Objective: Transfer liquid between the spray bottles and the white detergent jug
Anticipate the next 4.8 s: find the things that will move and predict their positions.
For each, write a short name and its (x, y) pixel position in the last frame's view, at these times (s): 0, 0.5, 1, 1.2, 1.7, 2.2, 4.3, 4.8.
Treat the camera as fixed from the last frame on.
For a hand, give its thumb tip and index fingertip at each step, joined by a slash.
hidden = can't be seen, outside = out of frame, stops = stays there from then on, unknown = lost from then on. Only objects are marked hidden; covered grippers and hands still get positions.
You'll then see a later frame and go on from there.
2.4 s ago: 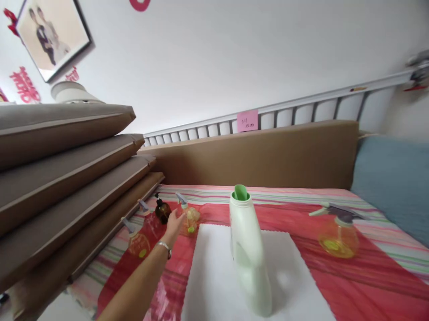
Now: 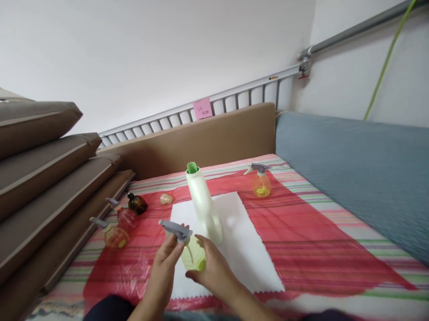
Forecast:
yellow-green ribbed spray bottle: (194, 254) (191, 257) (193, 260) (191, 267) (190, 256) (183, 251) hidden (177, 254)
grey trigger spray head with tube: (177, 230) (171, 231) (175, 227) (170, 231) (161, 233) (139, 230) hidden (159, 250)
white detergent jug with green spout: (204, 204) (204, 204) (204, 204) (204, 204) (204, 204) (204, 204) (204, 204) (198, 213)
left hand: (185, 241)/(184, 229) (182, 238)/(182, 230) (178, 241)/(180, 232) (181, 236)/(186, 229) (175, 230)/(176, 228) (155, 228)/(158, 225) unknown
right hand: (189, 277)/(197, 235) (188, 280)/(194, 239) (189, 274)/(195, 240) (188, 280)/(192, 245) (186, 274)/(194, 236) (204, 251)/(195, 234) unknown

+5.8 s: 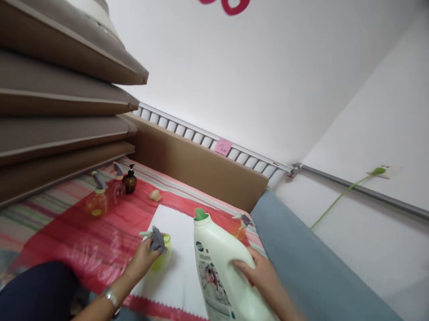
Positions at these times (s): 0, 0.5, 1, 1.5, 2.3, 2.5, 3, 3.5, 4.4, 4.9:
grey trigger spray head with tube: (156, 239) (157, 240) (160, 241) (162, 242) stops
white detergent jug with green spout: (227, 275) (220, 284) (223, 280) (226, 278) (229, 275) (229, 273) stops
right hand: (235, 260)/(234, 253) (222, 270)/(223, 261) (221, 264)/(222, 254) (223, 260)/(226, 254) (223, 256)/(224, 248) (223, 256)/(224, 246) stops

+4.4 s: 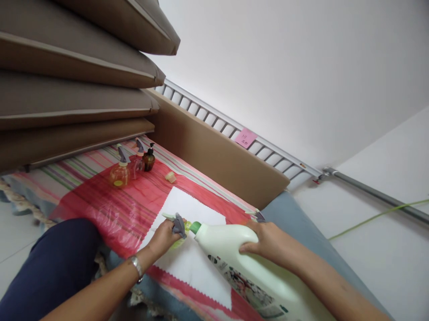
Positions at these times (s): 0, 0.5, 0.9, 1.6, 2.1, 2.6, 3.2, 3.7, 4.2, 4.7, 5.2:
yellow-green ribbed spray bottle: (178, 238) (178, 238) (178, 239) (178, 239) (178, 239) (177, 238) (175, 233) (178, 233) (182, 235) (204, 235) (201, 239)
grey trigger spray head with tube: (178, 224) (178, 224) (178, 224) (178, 225) (178, 225) (177, 224) (171, 217) (175, 216) (181, 217) (191, 207) (190, 175)
white detergent jug with green spout: (251, 269) (251, 269) (252, 270) (252, 271) (252, 270) (253, 272) (238, 237) (224, 210) stops
left hand: (183, 233)/(186, 225) (183, 233)/(187, 225) (183, 234)/(187, 224) (183, 234)/(187, 223) (183, 234)/(187, 223) (183, 233)/(186, 224) (182, 227)/(181, 218) (184, 227)/(183, 216) (190, 227)/(188, 221) (206, 216)/(199, 209) (203, 173)/(203, 173)
right hand: (243, 247)/(244, 239) (243, 248)/(245, 239) (242, 248)/(245, 239) (242, 248)/(245, 238) (242, 247)/(245, 238) (241, 248)/(244, 239) (252, 232)/(252, 233) (229, 213)/(229, 216) unknown

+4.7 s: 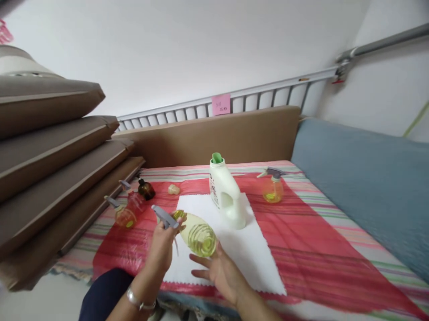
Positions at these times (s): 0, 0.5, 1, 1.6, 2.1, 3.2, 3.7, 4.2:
yellow-green ribbed spray bottle: (198, 235) (206, 238) (204, 239) (204, 243) (199, 247) (199, 245) (190, 242) (198, 252)
grey trigger spray head with tube: (165, 218) (127, 196) (136, 197) (175, 212) (168, 211) (166, 214) (168, 216) (170, 217)
left hand: (182, 217)/(180, 213) (141, 186)/(151, 183) (149, 188)/(161, 185) (187, 209)/(195, 215) (181, 210)/(184, 218) (183, 212)/(186, 222) unknown
right hand: (218, 239)/(205, 234) (219, 237)/(211, 234) (219, 238)/(209, 234) (218, 235)/(202, 239) (217, 240)/(192, 270) (215, 243)/(192, 249) (209, 242)/(195, 246) (214, 234)/(193, 252)

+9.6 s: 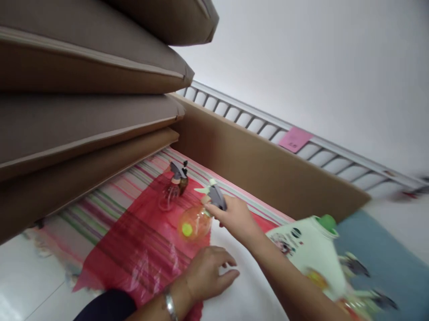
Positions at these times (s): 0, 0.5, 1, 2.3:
round amber-yellow spray bottle: (196, 221) (246, 291) (224, 284) (228, 269)
left hand: (238, 274)/(239, 270) (252, 308)/(246, 267) (229, 253)/(229, 250) unknown
right hand: (207, 204)/(213, 211) (256, 274)/(259, 286) (246, 273)/(237, 259) (255, 293)/(225, 262)

